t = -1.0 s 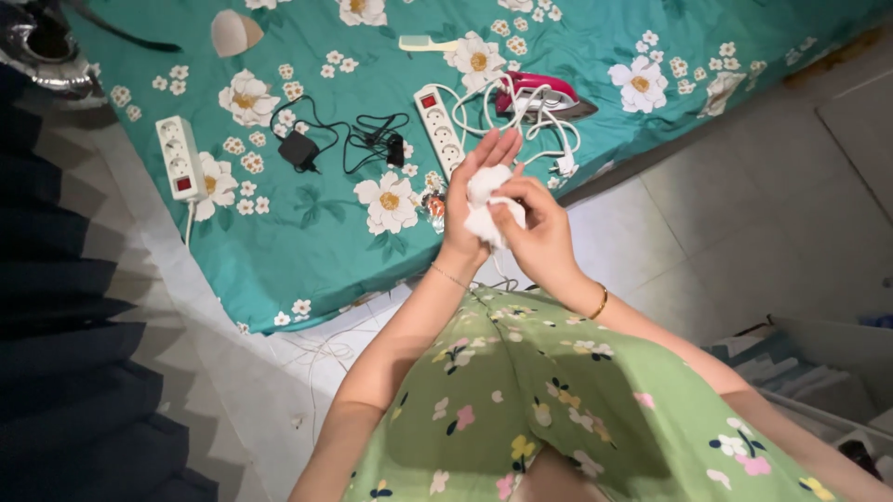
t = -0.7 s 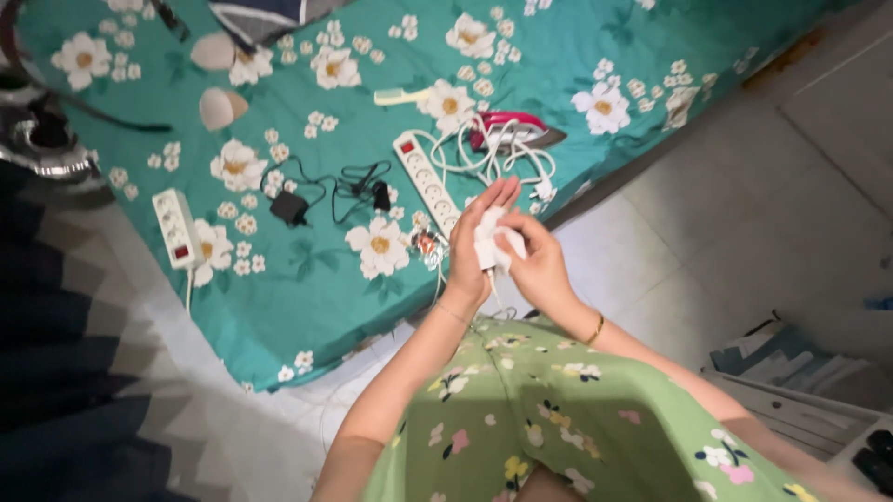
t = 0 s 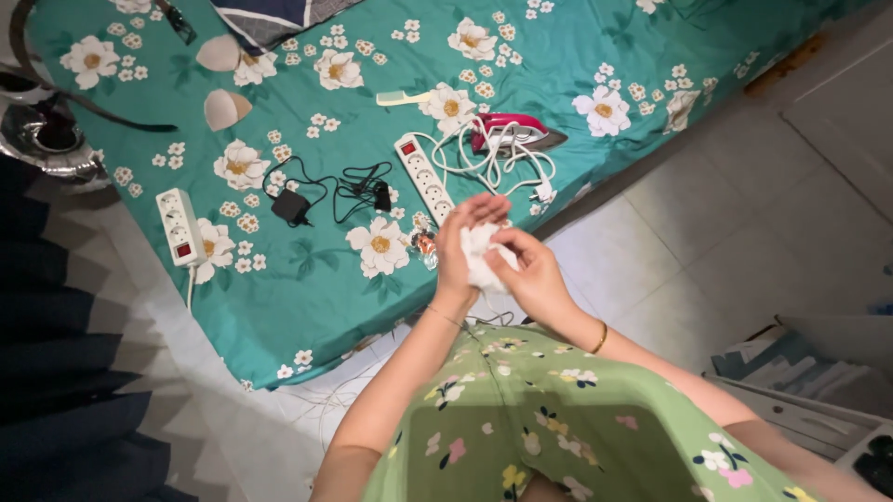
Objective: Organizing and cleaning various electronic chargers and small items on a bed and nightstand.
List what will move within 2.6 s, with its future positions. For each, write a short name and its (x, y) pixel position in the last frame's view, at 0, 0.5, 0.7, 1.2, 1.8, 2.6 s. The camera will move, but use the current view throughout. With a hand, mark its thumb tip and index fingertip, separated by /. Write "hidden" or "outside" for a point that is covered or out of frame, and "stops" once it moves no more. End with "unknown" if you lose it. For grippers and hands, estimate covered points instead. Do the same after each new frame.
white wipe: (487, 257) (515, 238) (547, 232) (606, 263) (564, 232) (480, 232)
white charger with cable: (479, 268) (506, 249) (534, 240) (595, 262) (550, 241) (470, 243)
left hand: (468, 206)/(492, 197) (498, 200)/(523, 202) (535, 176)/(563, 189) (624, 198)/(647, 217) (564, 211)/(598, 193) (454, 192)/(482, 161)
right hand: (490, 257)/(490, 244) (508, 238)/(510, 220) (546, 232)/(548, 219) (608, 262)/(611, 253) (564, 229)/(565, 217) (485, 237)/(486, 222)

